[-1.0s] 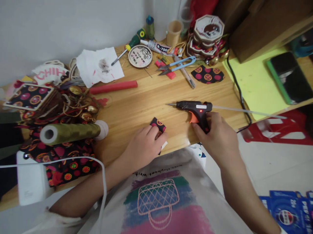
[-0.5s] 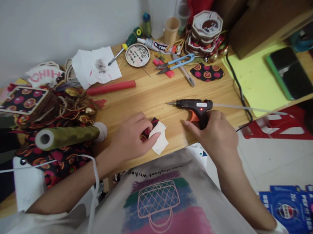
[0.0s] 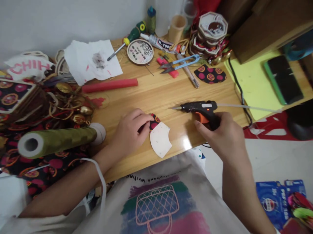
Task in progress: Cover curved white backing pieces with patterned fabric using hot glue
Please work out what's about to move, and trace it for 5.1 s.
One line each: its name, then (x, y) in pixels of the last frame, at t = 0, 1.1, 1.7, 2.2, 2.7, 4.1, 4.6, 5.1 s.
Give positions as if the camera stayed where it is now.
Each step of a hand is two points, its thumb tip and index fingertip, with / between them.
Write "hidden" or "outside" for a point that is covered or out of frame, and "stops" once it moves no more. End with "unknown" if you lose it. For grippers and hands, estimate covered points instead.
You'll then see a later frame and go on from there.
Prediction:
black hot glue gun: (202, 109) (198, 116) (203, 120) (202, 121) (201, 121) (199, 121) (200, 121) (197, 119)
left hand: (149, 122)/(153, 122) (150, 124)/(152, 124) (154, 128)/(152, 123) stops
right hand: (193, 121)/(208, 119) (187, 127)/(204, 122) (192, 129)/(204, 126) (195, 130)/(204, 120) (196, 130)/(202, 121) (195, 129)/(201, 118) (196, 129)/(202, 122) (195, 128)/(201, 124)

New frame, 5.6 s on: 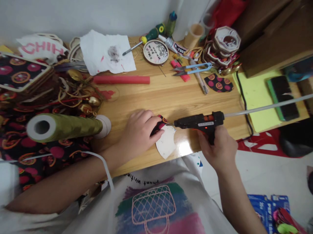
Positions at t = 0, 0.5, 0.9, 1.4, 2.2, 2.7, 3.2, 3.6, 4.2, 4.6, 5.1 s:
black hot glue gun: (202, 124) (204, 123) (206, 125) (206, 123) (208, 124) (208, 122) (208, 120) (202, 117) stops
right hand: (200, 132)/(205, 127) (198, 131)/(208, 129) (204, 132)/(208, 126) (200, 130)/(208, 124) (207, 130)/(210, 127) (205, 130)/(210, 127) (203, 130)/(210, 129) (198, 128)/(204, 124) (197, 127)/(205, 126) (200, 129)/(206, 126) (200, 129)/(204, 126)

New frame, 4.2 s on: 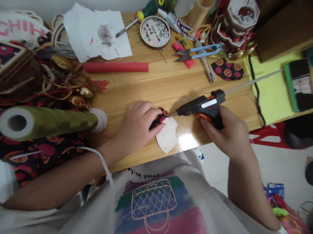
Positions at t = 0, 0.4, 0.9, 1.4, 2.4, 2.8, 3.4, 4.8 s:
black hot glue gun: (205, 107) (208, 109) (206, 109) (205, 108) (206, 106) (207, 106) (213, 112) (209, 108)
right hand: (202, 120)/(210, 118) (204, 122)/(211, 119) (205, 122)/(209, 118) (203, 120)/(206, 114) (204, 118)/(208, 114) (205, 119)/(210, 116) (211, 123)/(217, 122) (207, 121)/(213, 119)

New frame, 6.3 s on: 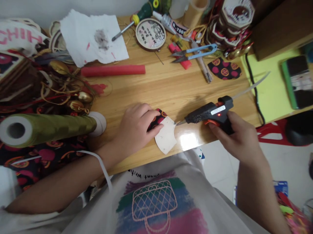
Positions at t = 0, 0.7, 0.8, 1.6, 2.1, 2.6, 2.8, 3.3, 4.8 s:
black hot glue gun: (214, 112) (212, 113) (212, 113) (210, 113) (210, 112) (207, 110) (206, 110) (203, 107) (206, 111)
right hand: (210, 125)/(216, 122) (210, 124)/(214, 122) (210, 125)/(215, 123) (208, 126)/(216, 124) (207, 124)/(215, 123) (205, 123)/(212, 119) (205, 122)/(210, 118) (200, 120)/(205, 115) (204, 124)/(210, 121)

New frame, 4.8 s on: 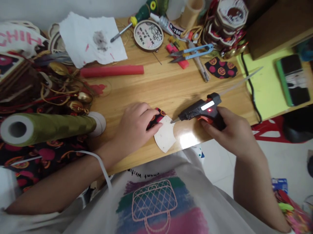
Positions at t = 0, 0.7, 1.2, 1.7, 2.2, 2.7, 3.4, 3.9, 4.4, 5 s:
black hot glue gun: (203, 109) (203, 109) (205, 110) (207, 115) (220, 114) (214, 102) (205, 100) stops
black patterned fabric piece: (156, 118) (156, 118) (158, 119) (158, 118) (156, 119) (155, 119) (156, 120) (164, 122) (168, 130) (164, 137)
curved white backing piece: (164, 134) (164, 134) (164, 134) (164, 134) (164, 134) (164, 134) (164, 134) (165, 136) (161, 145) (165, 131)
left hand: (160, 122)/(158, 117) (160, 122)/(158, 117) (162, 123)/(159, 117) (162, 124)/(157, 117) (160, 122)/(157, 117) (158, 122)/(158, 116) (159, 122)/(159, 119) (165, 137)/(175, 127) (166, 132)/(167, 119) (157, 128)/(168, 120)
right hand: (202, 122)/(208, 119) (203, 122)/(212, 121) (202, 122)/(210, 121) (196, 130)/(208, 128) (207, 127)/(215, 123) (203, 114)/(213, 110) (192, 111)/(208, 106) (180, 137)/(177, 136) (170, 139)/(174, 149) (162, 150)/(166, 162)

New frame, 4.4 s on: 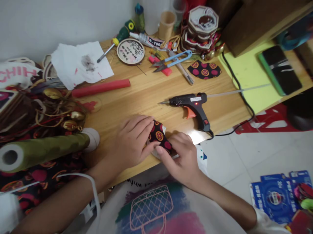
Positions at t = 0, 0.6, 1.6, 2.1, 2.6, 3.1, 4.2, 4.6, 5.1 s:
black patterned fabric piece: (158, 136) (156, 144) (159, 139) stops
curved white backing piece: (156, 151) (160, 137) hidden hidden hidden hidden hidden hidden hidden
left hand: (156, 139)/(157, 126) (148, 136)/(159, 126) (150, 135)/(156, 125) (152, 139)/(157, 126) (154, 139)/(161, 127) (152, 141)/(163, 130) (156, 144)/(165, 130) (154, 142)/(158, 125) (155, 143)/(167, 129)
right hand: (159, 146)/(166, 155) (153, 158)/(159, 169) (160, 145)/(159, 157) (161, 145)/(159, 157) (161, 146)/(159, 158) (161, 145)/(159, 159) (160, 149)/(160, 158) (159, 150)/(158, 159) (159, 149)/(158, 158)

